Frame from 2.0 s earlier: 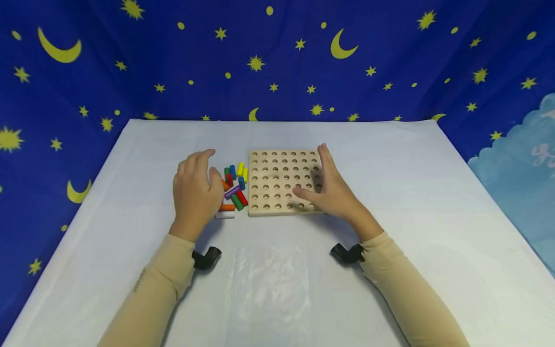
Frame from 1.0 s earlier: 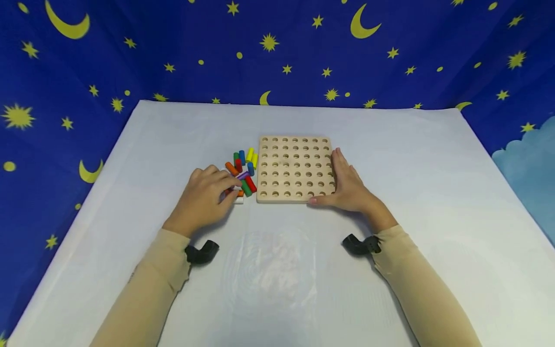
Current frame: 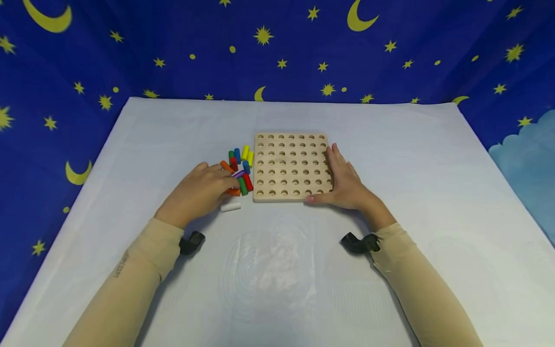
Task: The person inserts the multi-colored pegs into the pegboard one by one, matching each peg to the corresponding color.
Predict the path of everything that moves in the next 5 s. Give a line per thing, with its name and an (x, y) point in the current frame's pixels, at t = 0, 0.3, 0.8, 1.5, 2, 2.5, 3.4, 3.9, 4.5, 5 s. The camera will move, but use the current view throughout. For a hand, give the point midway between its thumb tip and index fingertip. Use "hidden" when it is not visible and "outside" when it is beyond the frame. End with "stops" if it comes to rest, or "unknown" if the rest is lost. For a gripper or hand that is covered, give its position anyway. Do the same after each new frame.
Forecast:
orange peg: (233, 192) (234, 188) (236, 173) (237, 159) (239, 152) (249, 136) (267, 124) (269, 125) (271, 129) (272, 132)
left hand: (232, 195) (235, 189) (236, 175) (237, 158) (240, 152) (251, 136) (268, 125) (270, 127) (272, 131) (273, 135)

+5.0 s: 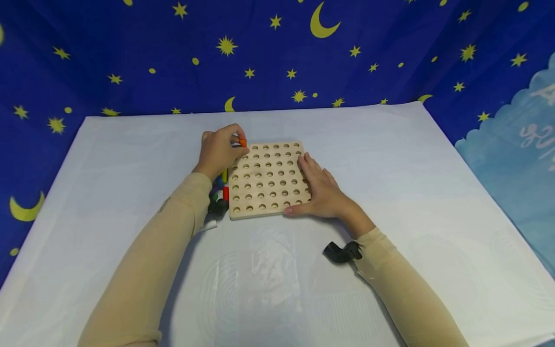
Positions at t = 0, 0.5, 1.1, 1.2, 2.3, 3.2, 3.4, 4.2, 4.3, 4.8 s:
orange peg: hidden hidden (195, 185) (195, 185) (195, 185) (192, 180) (194, 179) (196, 174) (196, 174) (197, 163)
left hand: (244, 146) (244, 137) (210, 125) (201, 129) (190, 175) (196, 181) (198, 179) (198, 175) (197, 174) (199, 163)

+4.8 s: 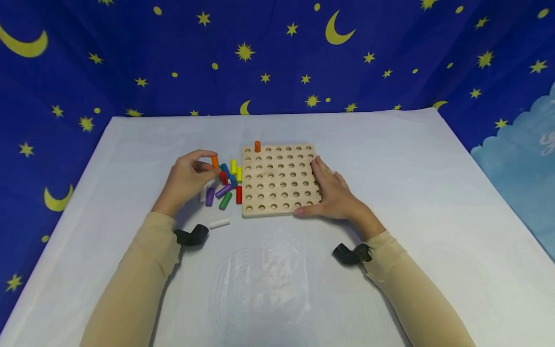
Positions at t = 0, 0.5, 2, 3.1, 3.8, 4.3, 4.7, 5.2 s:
orange peg: (215, 162) (229, 143) (248, 142) (247, 146) stops
left hand: (216, 162) (230, 144) (248, 144) (233, 141) (220, 172) stops

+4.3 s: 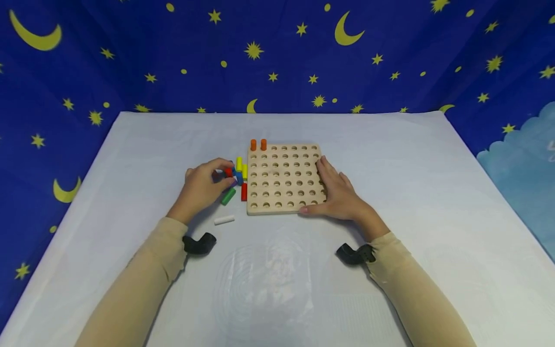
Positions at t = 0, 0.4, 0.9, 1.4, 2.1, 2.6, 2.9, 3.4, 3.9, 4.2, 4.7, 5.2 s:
red peg: (228, 172) (227, 171) (226, 169) (237, 153) (258, 145) (262, 147) (265, 151) stops
left hand: (231, 172) (228, 171) (228, 169) (239, 153) (261, 147) (264, 149) (266, 154) (263, 149) (233, 157) (232, 187) (242, 191) (244, 192)

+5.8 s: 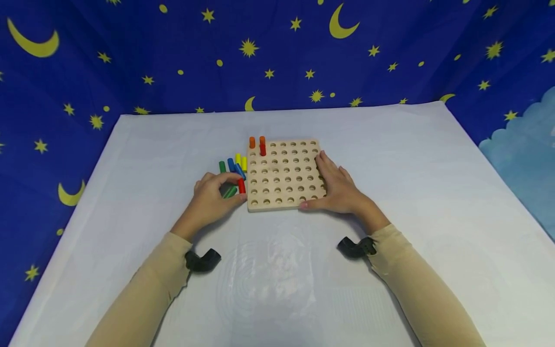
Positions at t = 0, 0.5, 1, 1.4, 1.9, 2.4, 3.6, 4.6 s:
red peg: (241, 186) (238, 171) (244, 154) (249, 148) stops
left hand: (242, 187) (239, 171) (244, 155) (250, 148) (251, 148) (252, 149) (224, 157) (227, 213)

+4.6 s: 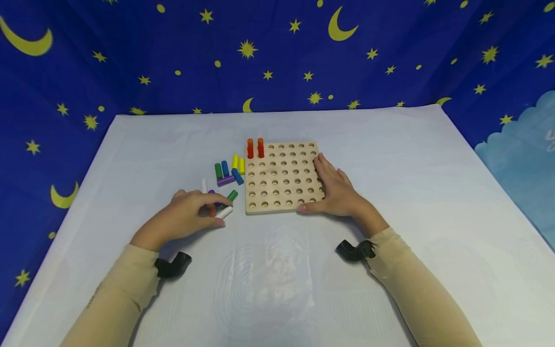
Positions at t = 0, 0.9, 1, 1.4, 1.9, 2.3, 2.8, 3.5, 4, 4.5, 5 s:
white peg: (224, 213) (229, 209) (232, 203) (242, 181) (256, 163) (260, 159) stops
left hand: (225, 216) (232, 213) (234, 206) (245, 183) (258, 166) (261, 163) (263, 159) (262, 161) (246, 163) (203, 181) (205, 182)

